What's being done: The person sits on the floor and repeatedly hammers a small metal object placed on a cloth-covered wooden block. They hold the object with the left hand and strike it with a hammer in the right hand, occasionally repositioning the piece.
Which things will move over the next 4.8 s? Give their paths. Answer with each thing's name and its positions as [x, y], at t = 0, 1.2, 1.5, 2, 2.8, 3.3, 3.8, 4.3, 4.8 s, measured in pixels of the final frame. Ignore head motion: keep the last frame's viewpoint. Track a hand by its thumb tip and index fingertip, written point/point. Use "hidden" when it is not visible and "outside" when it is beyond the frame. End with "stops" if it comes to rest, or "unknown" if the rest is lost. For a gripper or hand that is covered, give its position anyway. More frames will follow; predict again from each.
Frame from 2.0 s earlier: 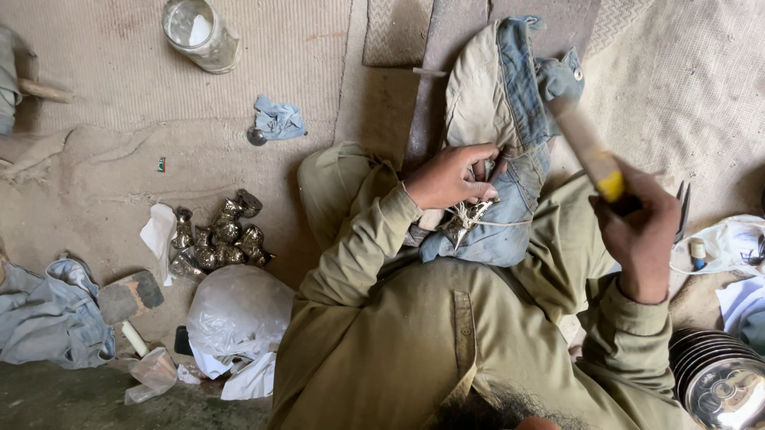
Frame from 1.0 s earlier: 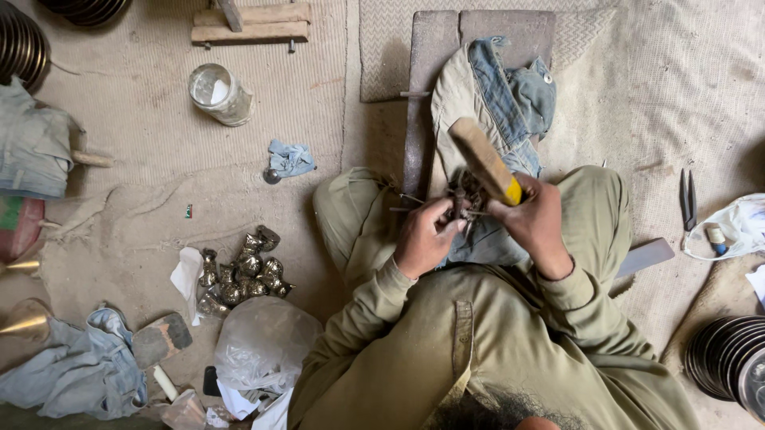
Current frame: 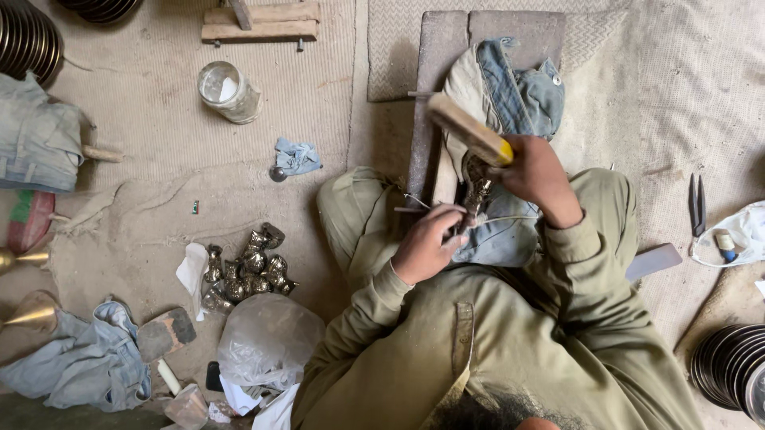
wooden mallet stick with yellow band: [473, 131] [550, 141] [557, 152] [575, 126] [556, 142] [560, 134] [602, 116] [554, 142] [582, 144]
small dark metal chisel: [412, 210] [478, 148] [483, 143] [496, 143] [504, 146] [506, 147] [508, 147] [507, 148] [503, 152]
small shiny engraved metal piece: [477, 193] [488, 173] [479, 186] stops
left hand: [464, 239]/[468, 220] [485, 165]/[483, 154] [492, 161]/[486, 141] [501, 165]/[498, 129] [505, 171]/[503, 136] [508, 169]/[507, 133] [508, 171]/[503, 134] stops
right hand: [479, 172]/[492, 151] [525, 176]/[543, 163] [558, 198]/[567, 158] [590, 164]/[597, 119] [613, 156]/[595, 121] [606, 157]/[589, 118] [604, 151]/[599, 117] [607, 158]/[592, 124] [615, 168]/[592, 145]

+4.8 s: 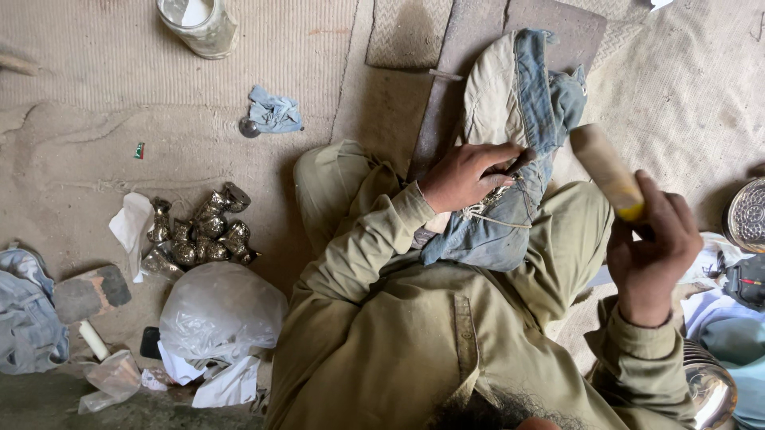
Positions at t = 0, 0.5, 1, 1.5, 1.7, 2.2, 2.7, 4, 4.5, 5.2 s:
wooden mallet stick with yellow band: [611, 176] [597, 179] [589, 157] [577, 162] [585, 166] [567, 170] [567, 191] [590, 168] [597, 167] [573, 168]
small dark metal chisel: [520, 161] [501, 159] [500, 156] [503, 158] [500, 159] [495, 160] [488, 166] [516, 152] stops
left hand: [514, 181]/[522, 145] [500, 180]/[501, 145] [501, 179]/[499, 141] [499, 181]/[496, 148] [497, 181]/[495, 151] [495, 184]/[495, 157] [488, 184]/[492, 162] [512, 177]/[523, 139] [509, 178]/[523, 136] [507, 177]/[516, 140]
right hand: [636, 207]/[624, 180] [609, 212]/[625, 172] [619, 183]/[611, 157] [616, 177]/[613, 154] [609, 175]/[604, 146] [621, 197]/[612, 163] [600, 205]/[593, 169] [621, 198]/[625, 181] [614, 199]/[622, 181] [606, 198]/[608, 186]

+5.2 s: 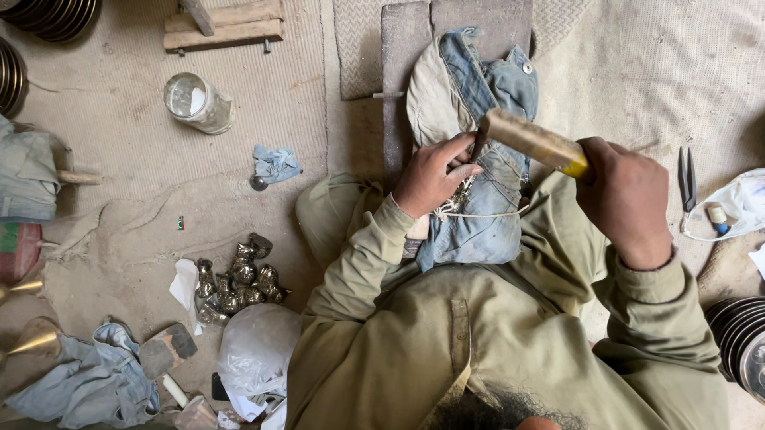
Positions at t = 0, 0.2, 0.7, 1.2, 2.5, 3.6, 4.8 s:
wooden mallet stick with yellow band: [539, 145] [538, 146] [552, 142] [542, 163] [535, 155] [548, 154] [549, 163]
small dark metal chisel: [478, 147] [477, 148] [475, 147] [473, 151] [470, 158] [472, 156] [464, 163]
left hand: [479, 170]/[475, 134] [478, 172]/[476, 135] [478, 172]/[477, 134] [476, 172]/[473, 152] [474, 178]/[473, 148] [473, 179]/[473, 148] [469, 182]/[465, 158]
right hand: [583, 165]/[580, 153] [584, 165]/[580, 150] [581, 165]/[584, 148] [574, 186]/[575, 169] [583, 178]/[577, 159] [590, 176]/[587, 159] [575, 189]/[580, 166]

